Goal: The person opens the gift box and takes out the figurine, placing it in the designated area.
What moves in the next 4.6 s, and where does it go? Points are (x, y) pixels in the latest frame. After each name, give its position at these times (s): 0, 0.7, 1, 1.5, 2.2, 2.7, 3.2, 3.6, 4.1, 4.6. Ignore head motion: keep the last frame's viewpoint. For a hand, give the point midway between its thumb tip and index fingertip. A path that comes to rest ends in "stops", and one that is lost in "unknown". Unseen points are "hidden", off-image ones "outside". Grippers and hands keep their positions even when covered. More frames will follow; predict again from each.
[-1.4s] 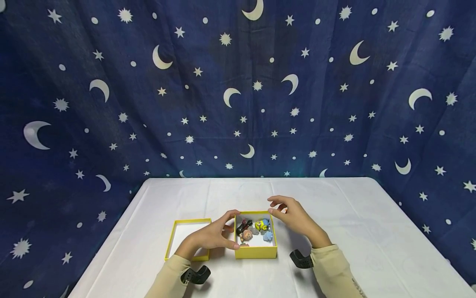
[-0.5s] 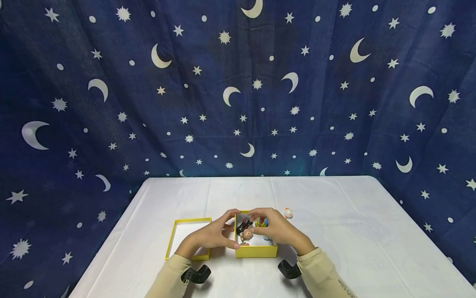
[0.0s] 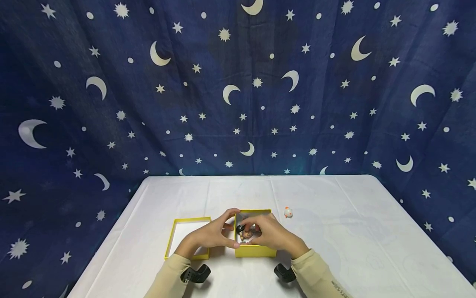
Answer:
right hand: (245, 236) (246, 244) (246, 244) (245, 240) (247, 242) (247, 245) (248, 246) (245, 243) (244, 241) (245, 233)

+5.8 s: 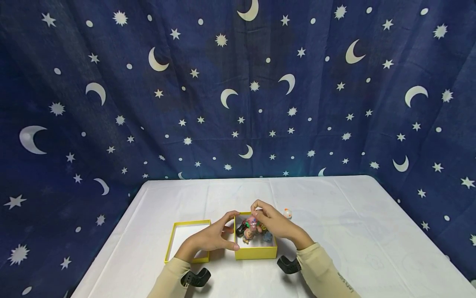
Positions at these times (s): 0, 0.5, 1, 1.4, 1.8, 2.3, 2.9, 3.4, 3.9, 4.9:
pink and green figurine: (252, 222) (254, 214) (262, 205) (271, 199) (280, 195) (286, 197) (300, 198) (303, 203) (302, 209) (303, 212)
right hand: (253, 215) (252, 208) (261, 203) (270, 191) (277, 192) (285, 197) (300, 197) (303, 203) (302, 209) (303, 212)

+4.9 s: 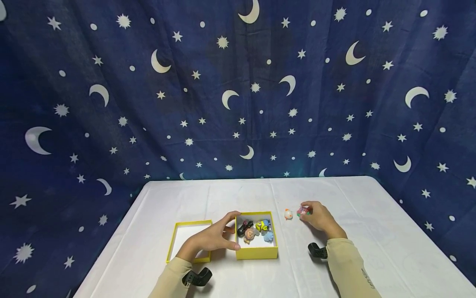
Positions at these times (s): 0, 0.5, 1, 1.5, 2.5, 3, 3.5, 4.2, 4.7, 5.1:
black-haired figurine in dark red robe: (245, 228) (245, 228) (245, 228) (245, 228) (245, 228) (244, 228) (245, 230) (247, 234) stops
right hand: (304, 212) (300, 204) (288, 200) (272, 205) (249, 222) (244, 229) (244, 233) (247, 238) (249, 238) (247, 232)

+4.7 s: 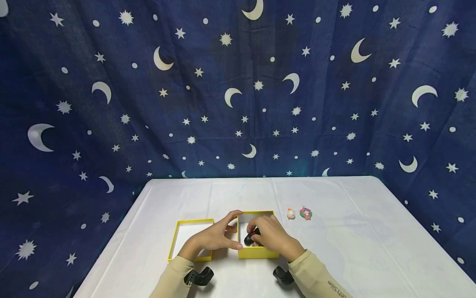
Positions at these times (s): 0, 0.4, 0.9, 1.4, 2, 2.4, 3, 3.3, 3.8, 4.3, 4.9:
black-haired figurine in dark red robe: (251, 236) (252, 233) (259, 219) (260, 217) (263, 203) (263, 205) (265, 198) (267, 196) (269, 196) (271, 195) (276, 191)
right hand: (251, 238) (249, 232) (255, 217) (256, 217) (260, 205) (261, 207) (266, 193) (268, 189) (266, 195) (268, 192) (274, 190)

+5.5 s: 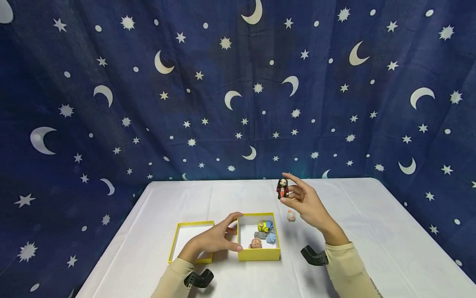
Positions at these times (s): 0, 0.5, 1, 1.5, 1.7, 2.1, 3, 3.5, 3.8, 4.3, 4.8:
black-haired figurine in dark red robe: (283, 189) (298, 188) (310, 189) (315, 192) (317, 194) (320, 198) (317, 210) stops
right hand: (284, 187) (298, 187) (310, 187) (315, 190) (317, 192) (321, 198) (319, 210) (321, 210) (322, 209) (322, 203) (314, 196)

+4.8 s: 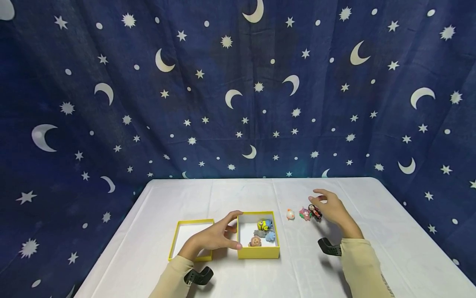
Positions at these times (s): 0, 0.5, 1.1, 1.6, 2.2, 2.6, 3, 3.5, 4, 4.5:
right hand: (314, 195) (301, 195) (274, 202) (262, 210) (252, 227) (251, 235) (255, 239) (255, 242) (255, 245) (251, 237)

